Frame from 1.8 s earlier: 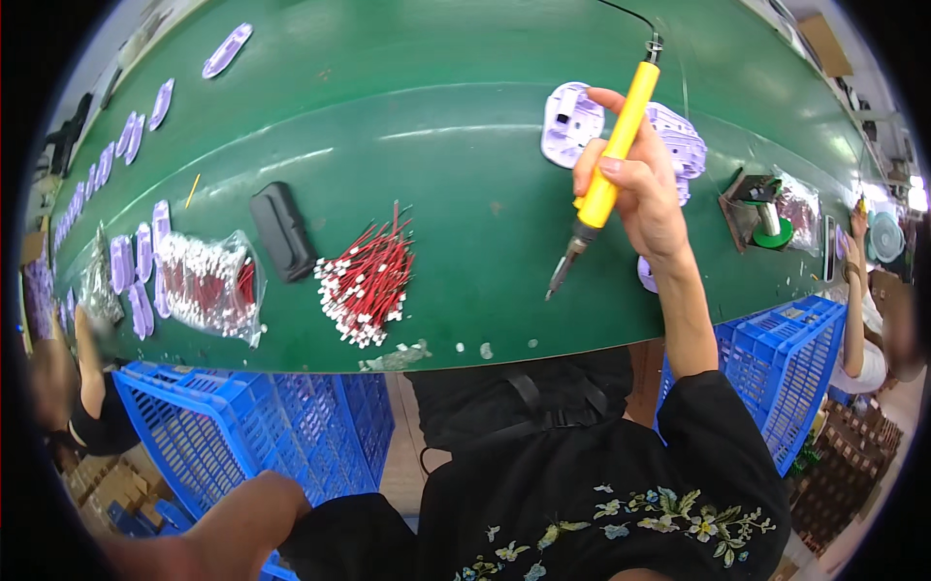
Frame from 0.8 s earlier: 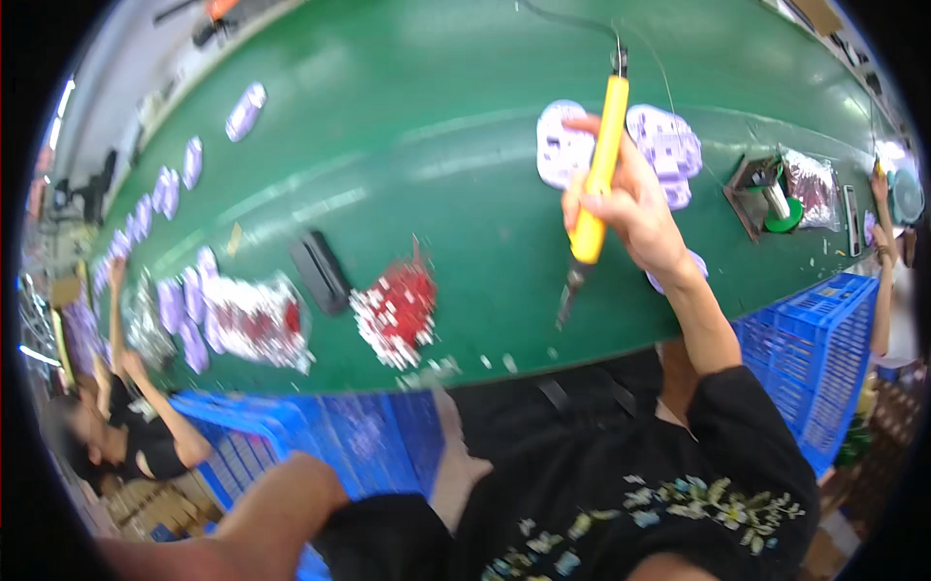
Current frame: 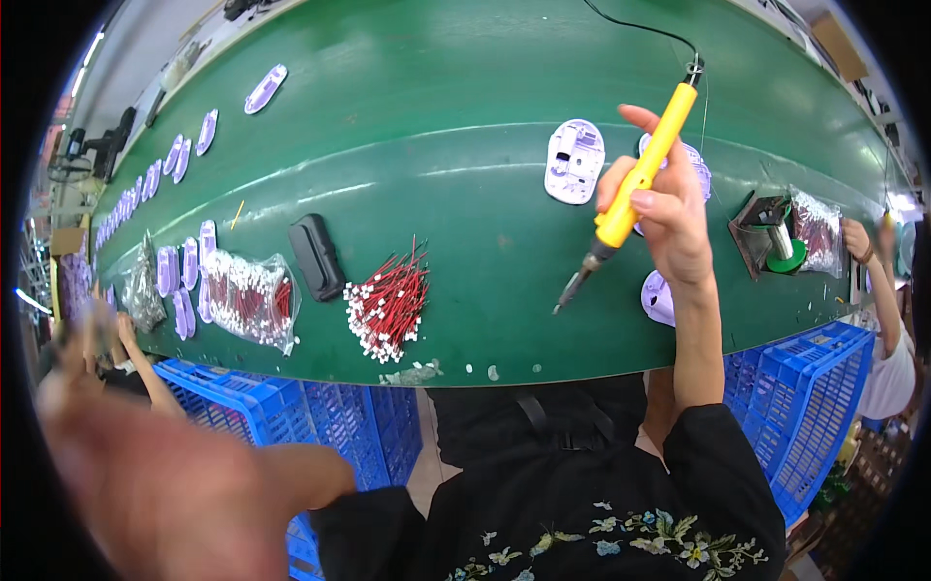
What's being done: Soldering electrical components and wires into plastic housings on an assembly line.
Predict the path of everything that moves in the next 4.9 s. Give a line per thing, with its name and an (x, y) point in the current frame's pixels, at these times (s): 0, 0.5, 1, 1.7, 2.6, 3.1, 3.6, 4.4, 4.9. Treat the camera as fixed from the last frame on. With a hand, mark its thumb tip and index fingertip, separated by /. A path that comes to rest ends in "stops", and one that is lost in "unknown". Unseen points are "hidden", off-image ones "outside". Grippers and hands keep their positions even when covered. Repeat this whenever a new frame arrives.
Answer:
yellow soldering iron: (643, 171) (701, 160) (673, 172) (660, 183) (620, 197) (623, 198) (621, 200) stops
lilac plastic mouse housing: (573, 161) (581, 158) (499, 302) (500, 292) stops
red and black wire with white connector: hidden hidden hidden hidden hidden (369, 311) (323, 301) (405, 329) (418, 333)
left hand: (115, 401)/(67, 347) (586, 196)/(563, 142) (474, 337)/(444, 269) (487, 351)/(517, 302) (410, 328)/(378, 298) (376, 311)/(366, 311) (318, 297)/(316, 294) (396, 316)/(391, 286) (414, 319)/(422, 310)
right hand: (633, 194)/(622, 113) (710, 172)/(676, 95) (682, 180)/(644, 99) (670, 182)/(642, 100) (621, 201)/(591, 121) (620, 201)/(599, 120) unknown

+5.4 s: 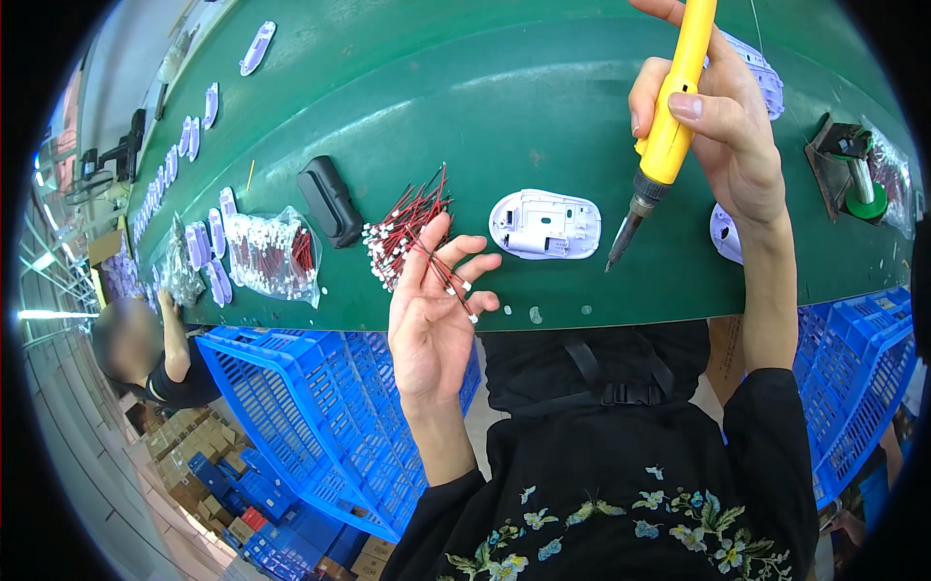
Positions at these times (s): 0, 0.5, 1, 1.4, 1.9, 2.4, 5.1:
yellow soldering iron: (676, 107) (678, 105) (677, 107) (676, 107) (640, 119) (604, 109) (572, 106)
red and black wire with white connector: (444, 273) (442, 272) (439, 276) (438, 292) (456, 292) (468, 287) hidden
left hand: (443, 289)/(439, 218) (466, 278)/(457, 235) (462, 274)/(461, 264) (465, 278)/(459, 271) (481, 279)/(475, 272) (495, 263)/(492, 268) unknown

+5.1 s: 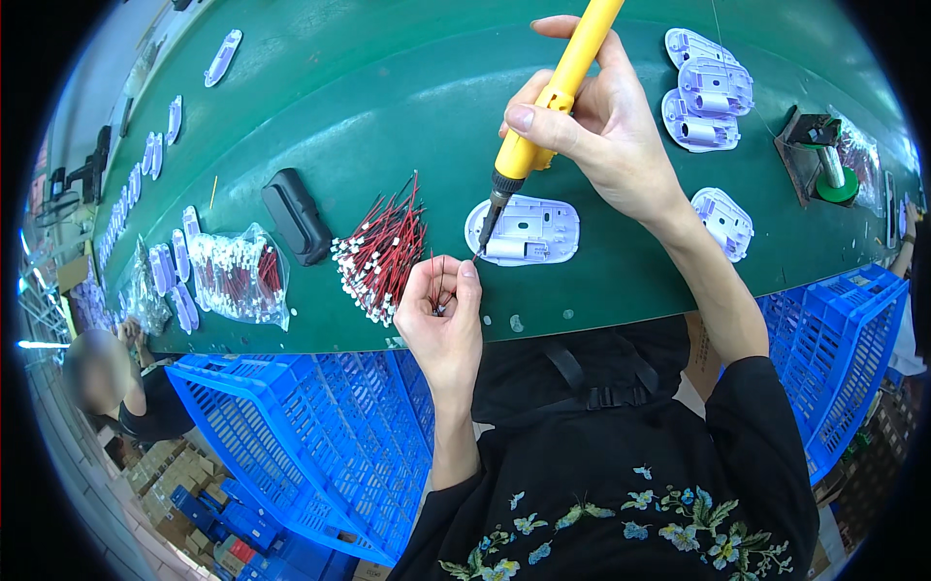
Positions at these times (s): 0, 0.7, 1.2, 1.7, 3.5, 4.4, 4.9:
yellow soldering iron: (550, 107) (596, 90) (600, 99) (608, 108) (614, 118) (614, 120) (644, 98)
red and black wire with white connector: hidden (443, 289) (446, 281) (464, 282) (508, 300) stops
right hand: (515, 112)/(534, 28) (568, 90)/(581, 21) (578, 95)/(583, 16) (596, 107)/(590, 20) (595, 116)/(586, 39) (588, 121)/(588, 41) (613, 101)/(613, 16)

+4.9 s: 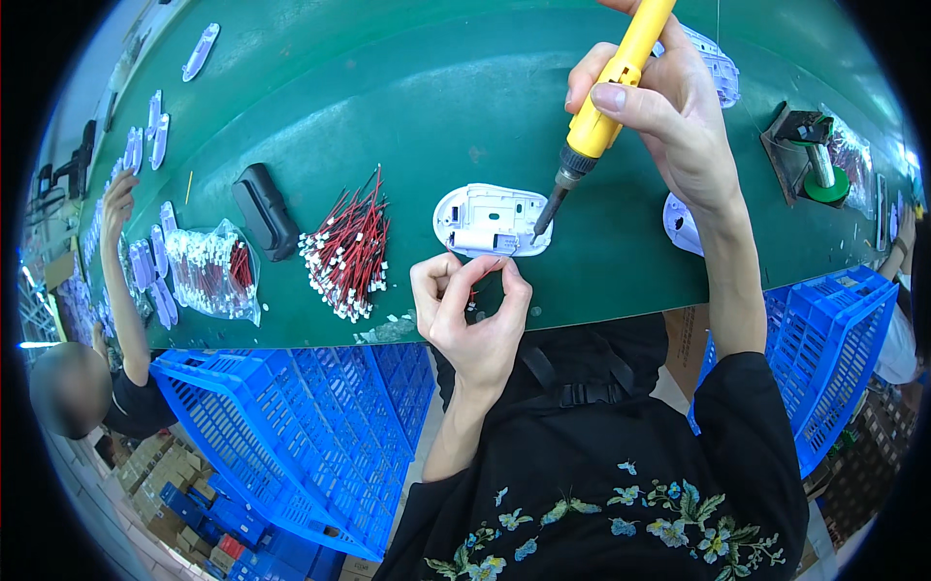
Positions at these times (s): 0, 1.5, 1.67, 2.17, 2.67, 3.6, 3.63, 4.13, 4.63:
yellow soldering iron: (617, 87) (675, 61) (666, 69) (630, 65) (633, 76) (678, 64) (689, 60) (665, 63) (591, 81)
lilac plastic mouse housing: (493, 221) (175, 393) (193, 415) hidden hidden hidden hidden hidden hidden
lilac plastic mouse housing: (169, 218) (169, 218) (169, 218) (169, 218) (169, 218) (261, 159) (304, 163) (499, 219) (500, 219)
red and black wire with white connector: hidden hidden hidden hidden hidden hidden hidden (480, 270) (413, 311)
left hand: (505, 269)/(491, 258) (199, 418)/(181, 410) (208, 427)/(197, 419) (291, 367)/(288, 365) (177, 399)/(180, 399) (242, 158)/(229, 166) (283, 167)/(267, 168) (497, 265)/(489, 239) (436, 278)/(440, 271)
right hand: (582, 90)/(588, 2) (651, 69)/(633, 11) (646, 71)/(622, 11) (620, 57)/(592, 5) (627, 80)/(594, 22) (662, 64)/(645, 12) (677, 59)/(656, 8) (677, 53)/(646, 1) (588, 77)/(554, 11)

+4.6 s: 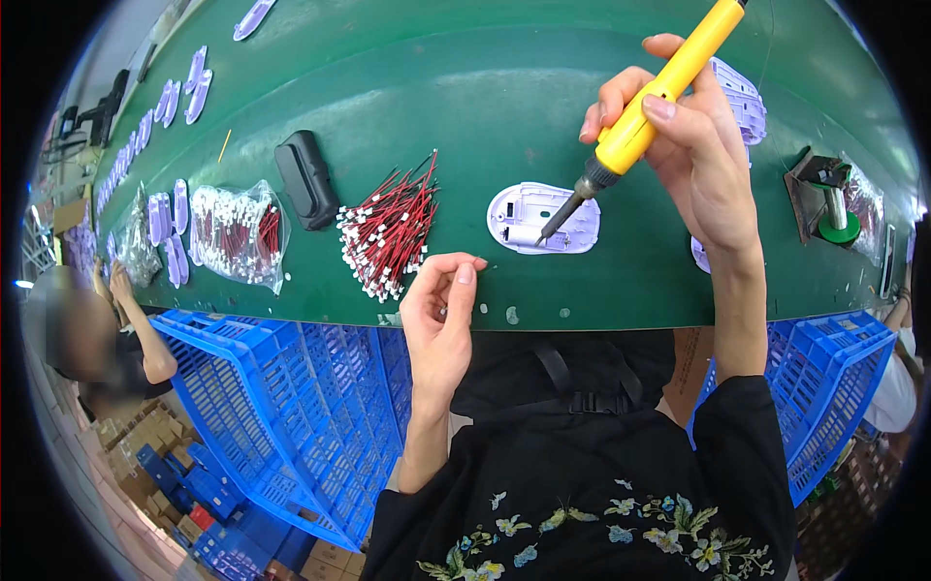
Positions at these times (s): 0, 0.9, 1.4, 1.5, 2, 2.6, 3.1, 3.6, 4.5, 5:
yellow soldering iron: (652, 105) (613, 107) (599, 100) (595, 102) (580, 110) (579, 117) (578, 119) (596, 107) (620, 110) (627, 118)
red and black wire with white connector: (444, 298) (468, 298) (459, 283) (460, 283) (468, 281) (468, 280) (469, 280) (470, 280) (475, 289) (475, 263)
left hand: (471, 269)/(475, 262) (501, 272)/(495, 264) (491, 251)/(490, 244) (490, 252)/(489, 244) (489, 251)/(485, 252) (488, 249)/(485, 253) (489, 249)/(487, 254) (491, 249)/(487, 254) (496, 269)/(488, 257) (509, 285)/(495, 270)
right hand: (652, 101)/(627, 36) (608, 100)/(588, 43) (595, 91)/(587, 46) (591, 90)/(585, 48) (556, 104)/(569, 58) (550, 109)/(566, 60) (568, 105)/(575, 62) (576, 93)/(592, 49) (615, 101)/(608, 34) (632, 111)/(614, 37)

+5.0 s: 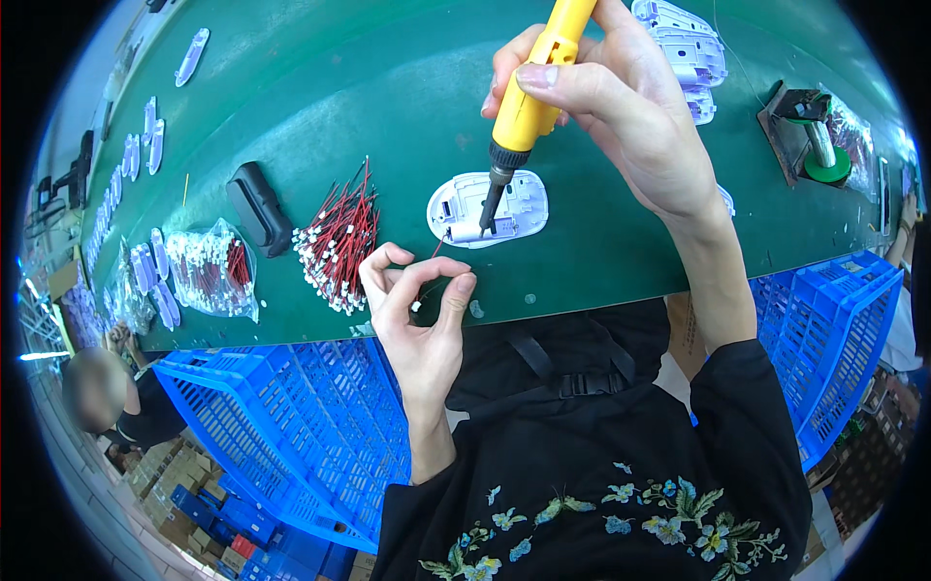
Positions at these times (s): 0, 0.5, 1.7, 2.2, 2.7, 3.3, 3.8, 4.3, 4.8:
yellow soldering iron: (540, 80) (569, 91) (571, 87) (568, 86) (576, 75) (589, 70) (594, 65) (617, 57) (634, 67)
lilac plastic mouse housing: (486, 209) (486, 209) (486, 209) (486, 209) (486, 209) (486, 209) (486, 209) (471, 225) (176, 422)
red and black wire with white connector: (432, 261) (442, 278) (482, 288) (481, 288) (479, 288) (478, 288) (478, 292) (469, 292) hidden
left hand: (471, 278)/(453, 266) (487, 263)/(467, 258) (515, 255)/(499, 244) (510, 254)/(494, 244) (508, 255)/(494, 244) (506, 256)/(491, 245) (456, 255)/(446, 229) (454, 272)/(459, 247) (199, 430)/(186, 430)
right hand: (535, 70)/outside (549, 98)/(529, 15) (543, 89)/(535, 20) (541, 85)/(530, 18) (555, 71)/(542, 7) (570, 69)/(561, 4) (575, 63)/(564, 3) (624, 50)/outside (635, 53)/(574, 11)

